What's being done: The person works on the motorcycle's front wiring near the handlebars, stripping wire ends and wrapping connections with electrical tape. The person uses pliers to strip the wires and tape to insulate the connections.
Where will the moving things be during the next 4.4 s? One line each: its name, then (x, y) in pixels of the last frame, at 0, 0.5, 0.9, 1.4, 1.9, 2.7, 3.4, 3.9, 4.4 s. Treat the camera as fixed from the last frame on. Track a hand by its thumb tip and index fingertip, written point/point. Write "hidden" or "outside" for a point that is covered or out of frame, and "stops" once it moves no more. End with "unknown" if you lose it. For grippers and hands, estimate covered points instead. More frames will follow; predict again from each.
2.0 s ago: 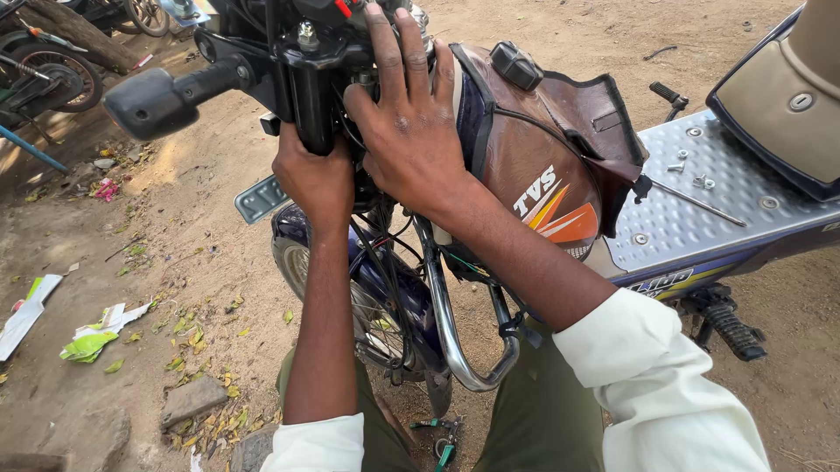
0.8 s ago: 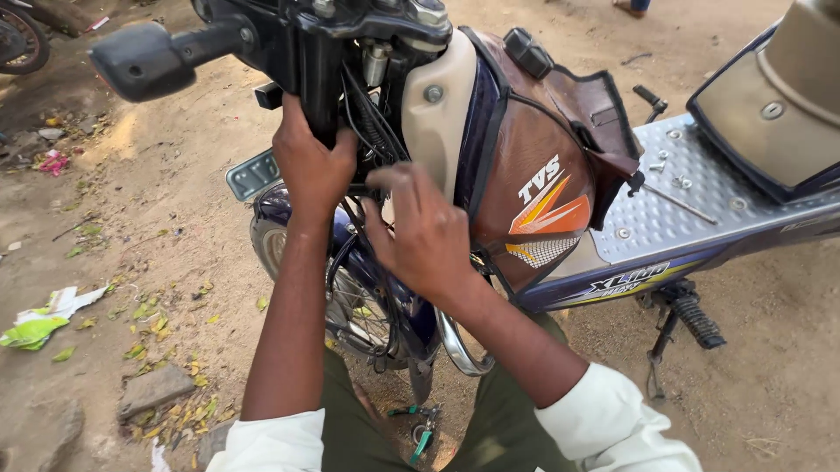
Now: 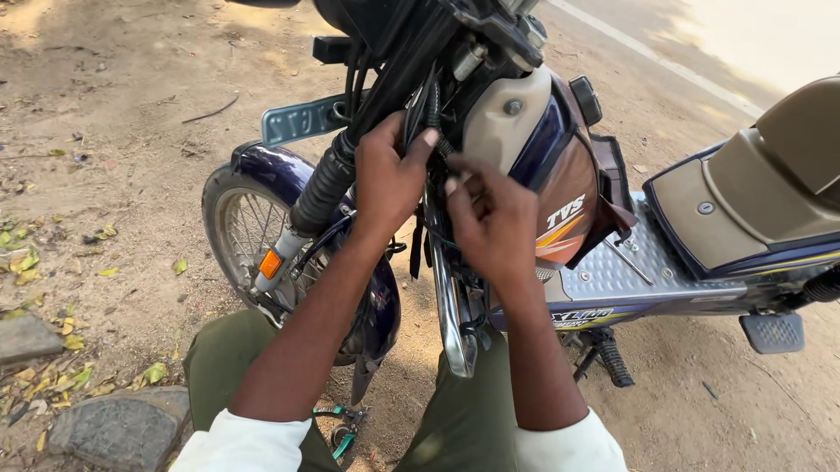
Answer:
black ribbed wiring harness: (432, 121) (413, 114) (413, 117) (409, 134) (419, 128) (406, 137) (415, 147) (403, 149) (425, 142)
left hand: (434, 134)/(430, 126) (428, 129)/(433, 131) (430, 144)/(438, 136) (422, 154)/(418, 122) (412, 149)/(425, 139) (410, 173)/(411, 173) (421, 182)/(384, 135) (359, 160)/(348, 142) (439, 173)/(421, 178)
right hand: (449, 187)/(453, 163) (436, 136)/(450, 104) (428, 130)/(431, 123) (437, 129)/(440, 127) (419, 160)/(419, 142) (411, 174)/(421, 122) (427, 121)/(434, 132) (453, 118)/(465, 132) (464, 113)/(459, 108)

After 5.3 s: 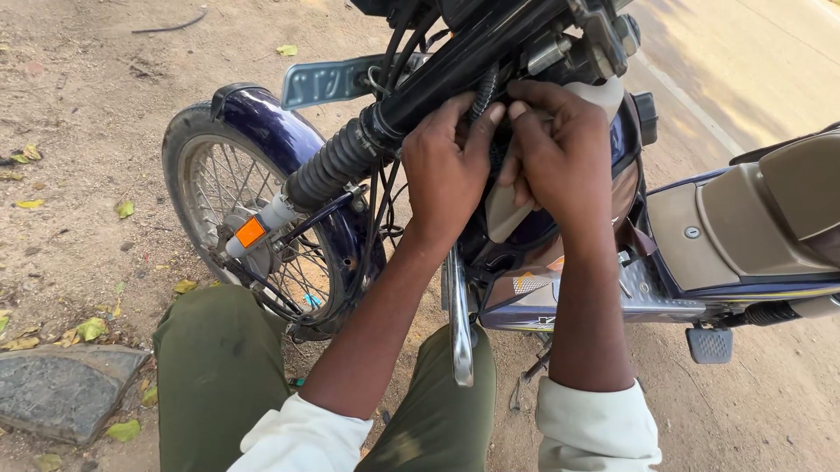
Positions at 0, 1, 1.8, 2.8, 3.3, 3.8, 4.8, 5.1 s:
black ribbed wiring harness: (482, 102) (476, 110) (463, 104) (467, 108) (474, 112) (462, 111) (480, 120) (480, 125)
left hand: (495, 111)/(478, 97) (477, 145)/(472, 89) (467, 138)/(462, 93) (473, 146)/(466, 102) (469, 135)/(470, 100) (472, 133)/(462, 99) (461, 155)/(469, 102) (469, 159)/(479, 109)
right hand: (516, 108)/(500, 96) (484, 122)/(488, 102) (480, 145)/(511, 126) (501, 184)/(527, 178) (503, 126)/(493, 113) (476, 122)/(480, 125) (500, 150)/(499, 118) (483, 171)/(495, 133)

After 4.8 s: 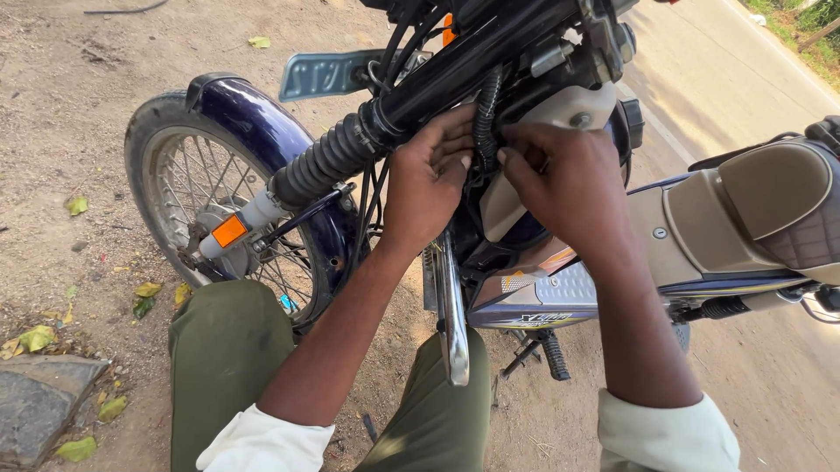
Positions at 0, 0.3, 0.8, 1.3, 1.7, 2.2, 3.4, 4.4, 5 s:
black ribbed wiring harness: (484, 126) (483, 131) (485, 117) (476, 109) (474, 121) (472, 111) (475, 128) (468, 122) (476, 121)
left hand: (463, 159)/(474, 108) (470, 163)/(482, 116) (468, 125)/(487, 114) (464, 124)/(482, 116) (491, 159)/(479, 118) (467, 144)/(455, 104) (475, 141)/(471, 102) (446, 151)/(457, 101) (454, 146)/(465, 111)
right hand: (505, 156)/(504, 125) (485, 176)/(498, 139) (475, 151)/(489, 154) (458, 161)/(467, 151) (521, 185)/(522, 165) (484, 157)/(485, 128) (664, 51)/(666, 50) (484, 159)/(491, 136) (504, 139)/(506, 136)

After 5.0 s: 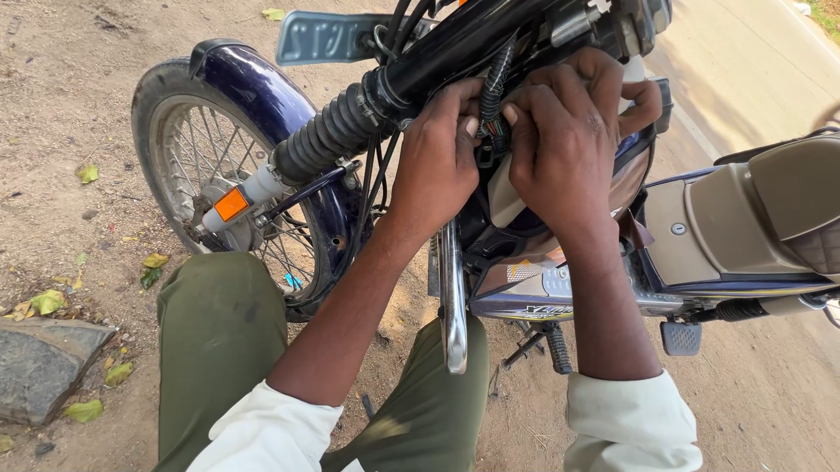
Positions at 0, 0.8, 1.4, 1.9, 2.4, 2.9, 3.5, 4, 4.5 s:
black ribbed wiring harness: (492, 97) (500, 83) (487, 100) (480, 82) (493, 98) (513, 79) (508, 76) (486, 74) (472, 82)
left hand: (467, 123)/(480, 86) (479, 105)/(485, 123) (462, 110)/(463, 111) (454, 84)/(447, 83) (447, 132)/(442, 147) (504, 118)/(488, 80) (493, 110)/(491, 87) (481, 103)/(486, 80) (456, 100)/(458, 68)
right hand: (520, 117)/(523, 114) (495, 135)/(500, 127) (478, 139)/(524, 65) (476, 130)/(489, 65) (485, 142)/(506, 72) (509, 138)/(527, 70) (540, 97)/(548, 76) (505, 83)/(497, 86) (498, 75)/(504, 74)

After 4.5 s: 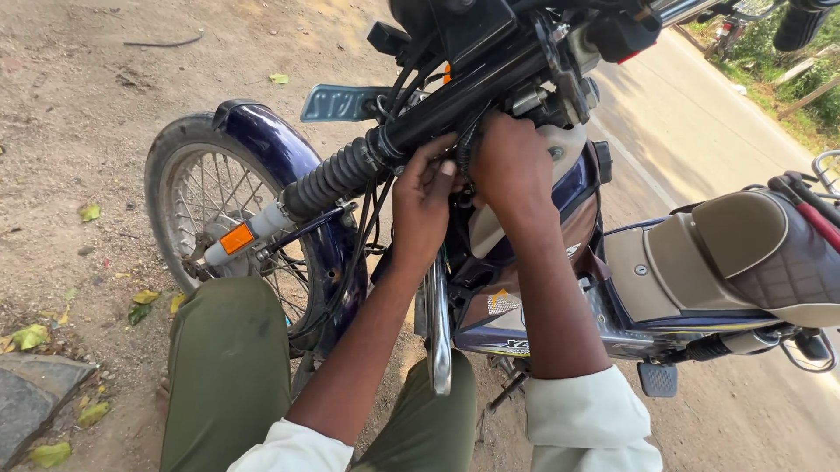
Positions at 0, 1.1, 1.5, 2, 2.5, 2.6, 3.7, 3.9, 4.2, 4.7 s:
black ribbed wiring harness: (465, 149) (462, 140) (470, 139) (481, 146) (490, 135) (489, 135) (485, 148) (489, 148) (491, 150) (492, 140)
left hand: (451, 163)/(453, 139) (448, 145)/(449, 143) (460, 169)/(455, 168) (469, 174)/(460, 138) (496, 151)/(485, 124) (496, 154)/(483, 131) (475, 167)/(471, 156) (476, 164)/(465, 169) (477, 189)/(458, 191) (485, 164)/(481, 133)
right hand: (486, 145)/(491, 145) (459, 167)/(453, 141) (465, 166)/(510, 110) (505, 160)/(513, 168) (510, 161)/(521, 174) (506, 163)/(515, 162) (532, 179)/(526, 171) (530, 179)/(524, 171) (515, 177)/(516, 161) (506, 165)/(511, 156)

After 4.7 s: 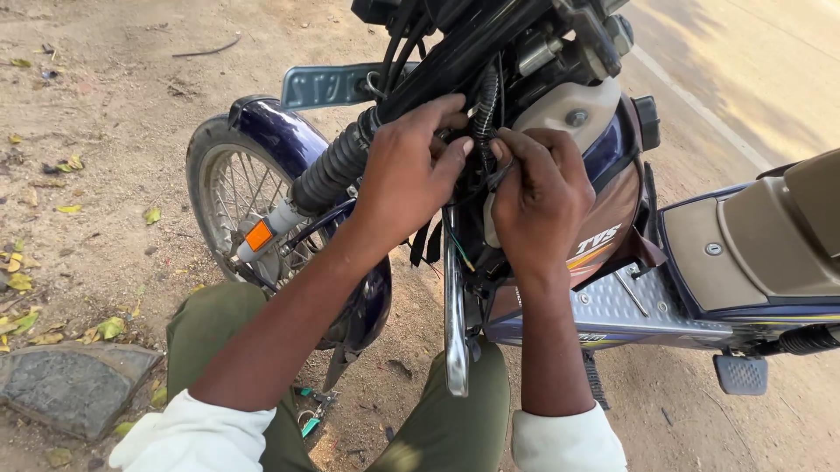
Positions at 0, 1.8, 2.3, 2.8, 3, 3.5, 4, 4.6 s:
black ribbed wiring harness: (483, 115) hidden hidden hidden (463, 100) (484, 119) (491, 134) (492, 124)

